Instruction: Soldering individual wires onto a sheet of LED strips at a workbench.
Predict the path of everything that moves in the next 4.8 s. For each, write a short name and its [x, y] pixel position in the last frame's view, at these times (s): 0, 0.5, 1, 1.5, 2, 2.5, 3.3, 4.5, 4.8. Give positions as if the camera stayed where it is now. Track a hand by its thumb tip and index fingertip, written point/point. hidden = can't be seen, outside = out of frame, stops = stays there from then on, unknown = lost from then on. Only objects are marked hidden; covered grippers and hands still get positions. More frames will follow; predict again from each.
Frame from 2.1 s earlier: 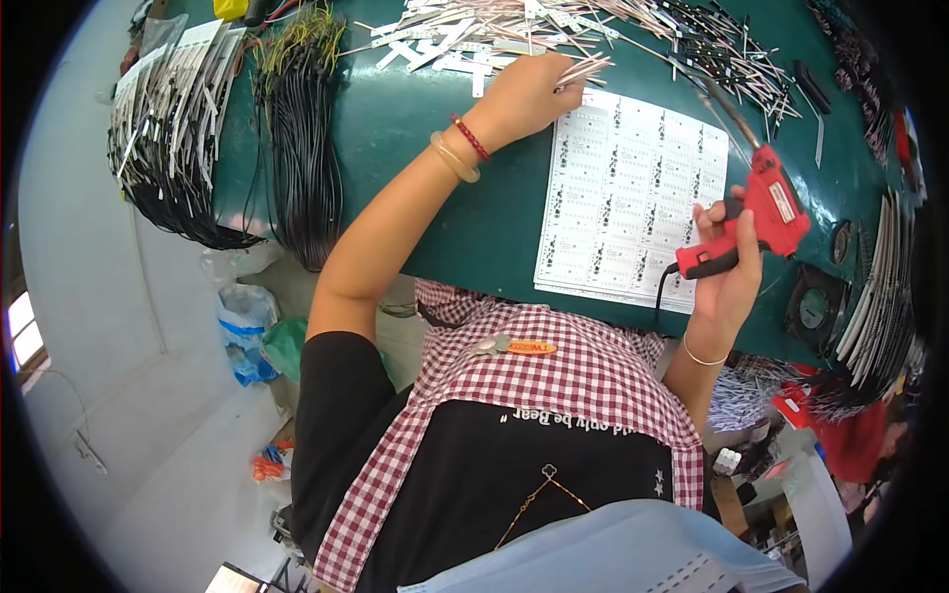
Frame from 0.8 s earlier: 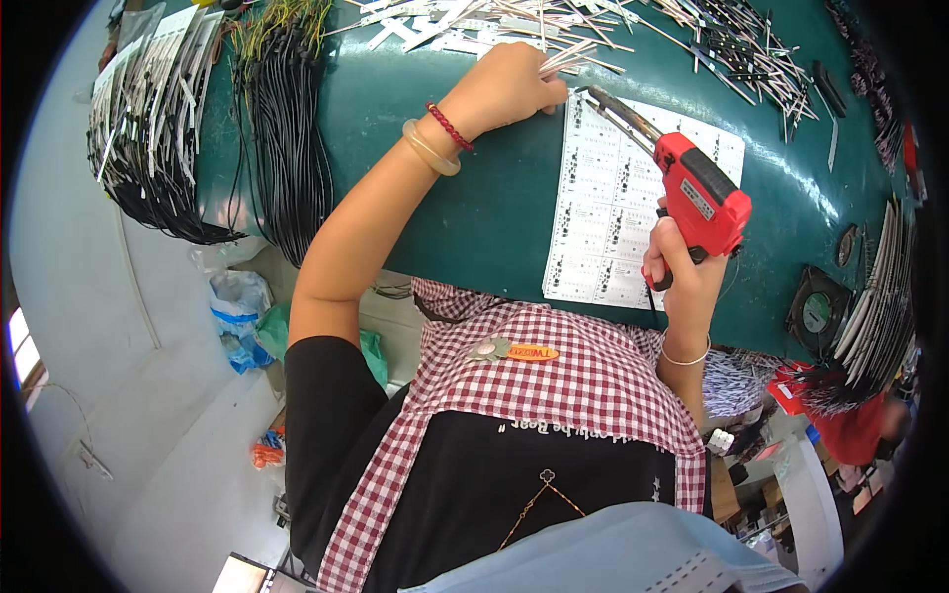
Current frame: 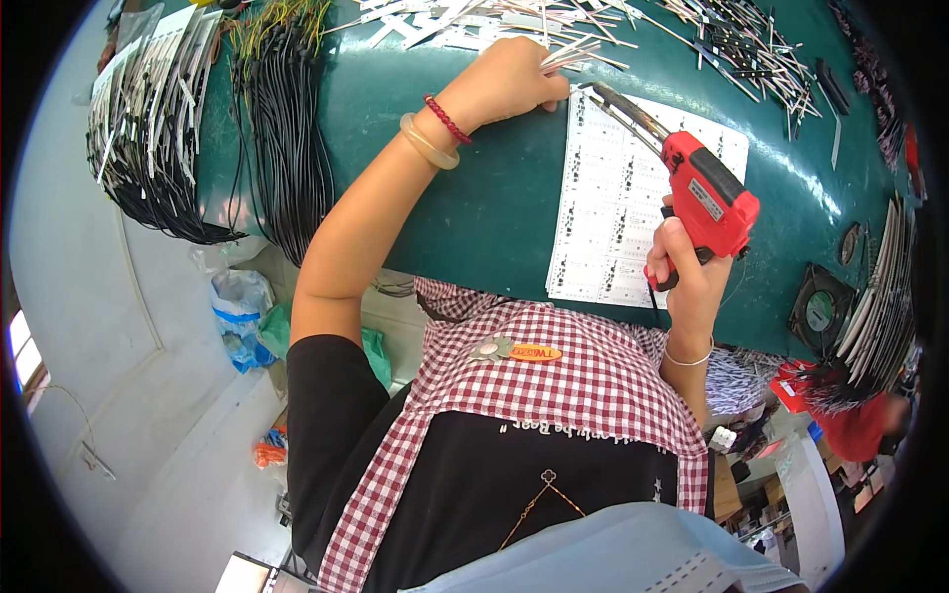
red soldering gun: [706, 193] [730, 212] [696, 245] [692, 251] [690, 252] [724, 267] [719, 211] [726, 213] [730, 219]
bunch of white wires with tabs: [565, 53] [561, 62] [567, 93] [569, 94] [572, 95] [573, 98] [564, 62] [547, 63] [547, 54]
white wire with flat tab: hidden hidden [574, 131] [574, 135] [575, 137] [560, 132] [530, 124] stops
left hand: [559, 85]/[543, 97] [561, 90]/[543, 92] [560, 128]/[540, 127] [560, 125]/[537, 123] [558, 121]/[539, 120] [563, 121]/[541, 118] [565, 89]/[549, 97] stops
right hand: [670, 221]/[668, 201] [689, 234]/[687, 210] [660, 268]/[658, 251] [655, 273]/[654, 255] [656, 272]/[654, 257] [682, 283]/[681, 255] [684, 235]/[681, 210] [685, 238]/[683, 210] [689, 243]/[687, 214]

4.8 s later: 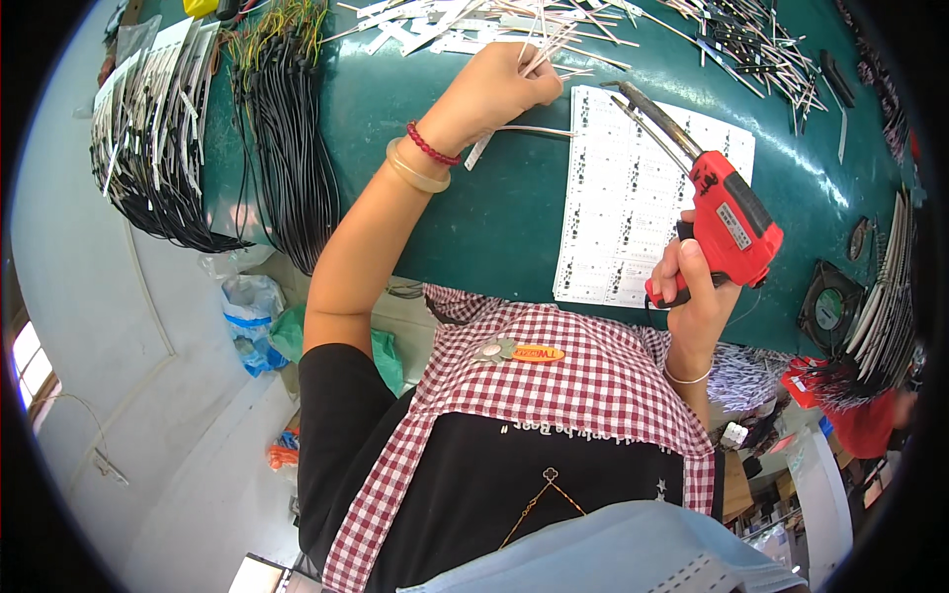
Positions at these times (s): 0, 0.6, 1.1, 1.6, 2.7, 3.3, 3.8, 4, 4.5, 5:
red soldering gun: [731, 216] [727, 211] [707, 200] [710, 203] [705, 204] [741, 223] [757, 249] [765, 265] [706, 277] [689, 252]
bunch of white wires with tabs: [540, 53] [550, 55] [555, 63] [556, 63] [557, 65] [558, 58] [532, 42] [530, 61] [523, 113] [545, 106]
white wire with flat tab: hidden hidden [574, 91] [575, 91] [574, 92] [565, 88] [542, 87] [486, 101] stops
left hand: [560, 88]/[547, 92] [562, 83]/[552, 92] [557, 91]/[549, 98] [559, 87]/[546, 97] [557, 85]/[545, 95] [552, 74]/[534, 80] [524, 64]/[519, 73] [447, 6]/outside [546, 149]/[526, 155] [552, 132]/[529, 139]
right hand: [689, 241]/[687, 212] [684, 235]/[683, 206] [665, 228]/[666, 214] [669, 231]/[668, 211] [660, 236]/[656, 233] [696, 243]/[697, 215] [719, 263]/[717, 237] [726, 275]/[724, 248] [670, 295]/[670, 267] [648, 277]/[650, 247]

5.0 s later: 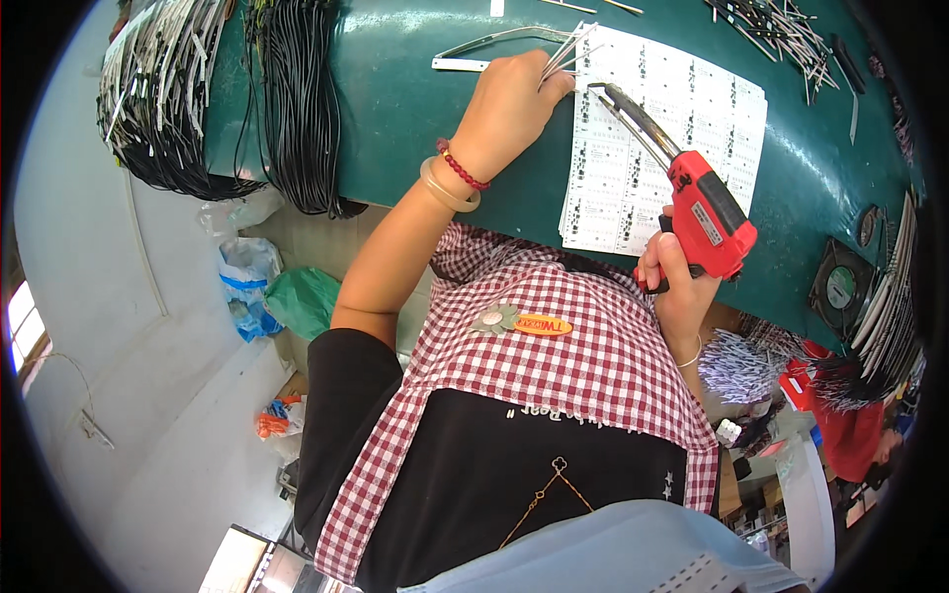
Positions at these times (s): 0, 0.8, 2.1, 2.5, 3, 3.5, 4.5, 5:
red soldering gun: [707, 213] [704, 216] [689, 209] [701, 218] [740, 236] [704, 250] [680, 238] [672, 233]
bunch of white wires with tabs: [562, 55] [565, 54] [563, 45] [565, 45] [551, 69] [537, 94] [543, 80] [541, 79]
white wire with flat tab: [577, 92] [580, 89] [575, 83] [573, 82] [461, 73] stops
left hand: [568, 81]/[544, 88] [570, 78]/[540, 90] [568, 75]/[550, 95] [569, 73]/[551, 93] outside [543, 128]/[540, 135] [543, 108]/[527, 109] [543, 106]/[527, 107]
right hand: [664, 236]/[666, 206] [657, 239]/[658, 219] [647, 233]/[651, 211] [653, 233]/[658, 209] [698, 242]/[701, 215] [664, 264]/[669, 235] [637, 255]/[643, 233] [629, 252]/[635, 233]

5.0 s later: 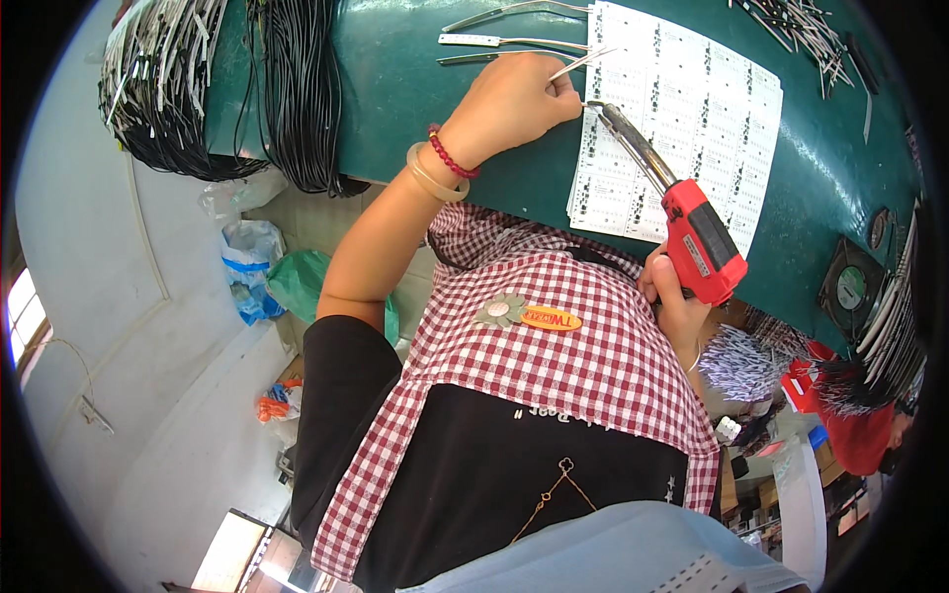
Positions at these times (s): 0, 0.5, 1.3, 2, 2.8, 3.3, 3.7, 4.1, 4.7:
red soldering gun: [700, 242] [701, 240] [730, 254] [701, 247] [701, 240] [694, 239] [693, 238] [717, 244] [720, 251]
bunch of white wires with tabs: [569, 68] [568, 64] [570, 41] [552, 88] [548, 77] [553, 74] [556, 73] [556, 75] hidden
white wire with flat tab: [586, 104] [584, 101] [451, 82] stops
white wire with flat tab: hidden hidden hidden [575, 112] [572, 105] [571, 104] [572, 104] [569, 101] [487, 78]
left hand: [571, 97]/[554, 97] [569, 95]/[551, 94] [559, 67]/[543, 69] [559, 108]/[547, 110] [556, 102]/[540, 100] [554, 97]/[540, 97] [554, 98]/[540, 94] [547, 93]/[536, 87] [527, 52]/[521, 51]
right hand: [654, 259]/[661, 238] [658, 256]/[665, 230] [684, 264]/[689, 234] [658, 261]/[665, 231] [655, 256]/[661, 231] [649, 255]/[646, 257] [646, 254]/[650, 236] [672, 254]/[676, 226] [676, 263]/[680, 229]

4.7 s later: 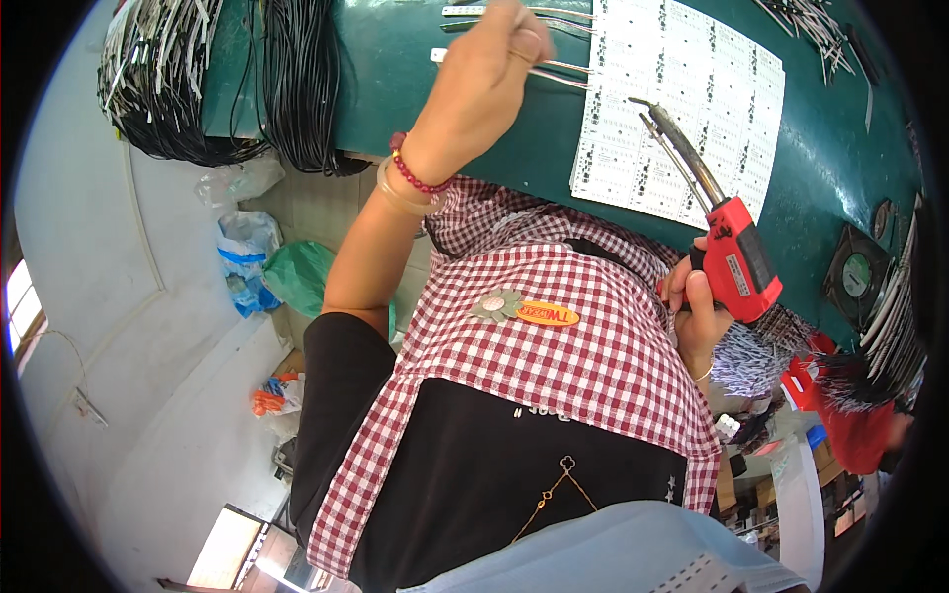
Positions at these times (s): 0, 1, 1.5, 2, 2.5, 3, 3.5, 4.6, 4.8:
red soldering gun: [740, 259] [703, 268] [704, 263] [708, 265] [708, 256] [753, 227] [767, 205] [712, 237] [708, 230]
white LED circuit sheet: [681, 104] [681, 104] [681, 104] [681, 104] [681, 104] [671, 83] [679, 76] [677, 83] [677, 83]
white wire with flat tab: hidden [453, 137] [451, 133] [447, 127] [448, 125] [450, 117] [449, 87] stops
white wire with flat tab: hidden [566, 114] [564, 110] [563, 105] [565, 104] [570, 103] [572, 65] [471, 75] [450, 78]
left hand: [544, 41]/[537, 41] [562, 128]/[547, 128] [561, 123]/[545, 124] [561, 119]/[543, 121] [558, 117]/[544, 119] [569, 112]/[551, 113] [561, 79]/[559, 71] unknown
right hand: [695, 270]/[700, 235] [655, 285]/[664, 260] [656, 282]/[661, 268] [661, 283]/[666, 269] [666, 273]/[669, 255] [718, 239]/[712, 201] [733, 218]/[722, 181] [662, 250]/[665, 231] [664, 247]/[667, 226]

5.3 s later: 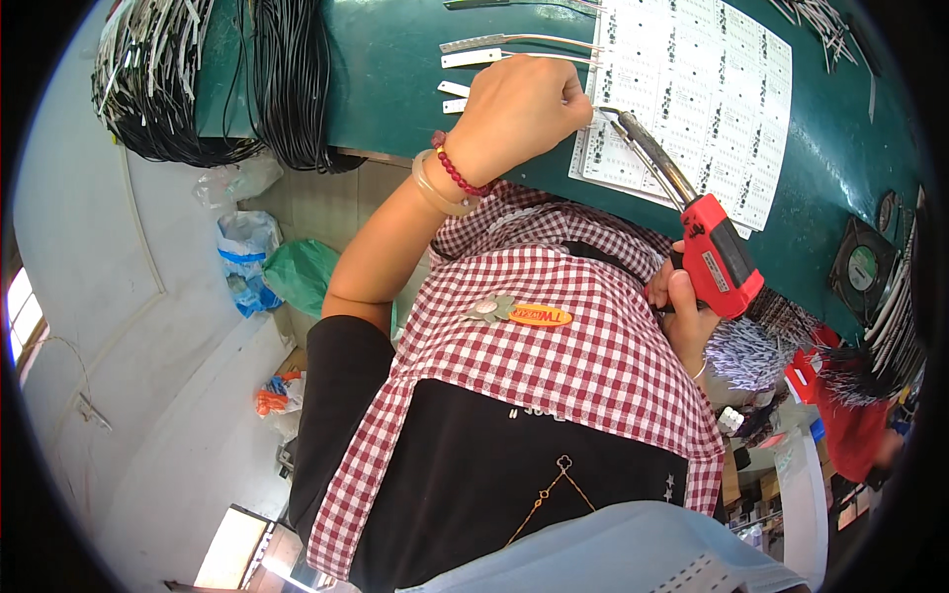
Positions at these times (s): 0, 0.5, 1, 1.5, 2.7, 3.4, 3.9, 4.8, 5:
red soldering gun: [718, 255] [715, 255] [772, 271] [793, 297] [794, 285] [798, 287] [798, 297] [777, 321] [772, 321]
white wire with flat tab: [457, 89] [455, 88] [455, 82] [513, 146] stops
bunch of white wires with tabs: hidden hidden hidden hidden hidden outside outside [492, 34] [442, 26]
left hand: [578, 101]/[560, 97] [576, 100]/[561, 95] [574, 92]/[562, 89] outside unknown
right hand: [673, 271]/[679, 243] [665, 273]/[666, 247] [731, 277]/[731, 235] [763, 294]/[763, 257] [760, 285]/[764, 257] [765, 285]/[768, 255] [765, 297]/[769, 265] [740, 323]/[741, 274] [732, 322]/[737, 277]

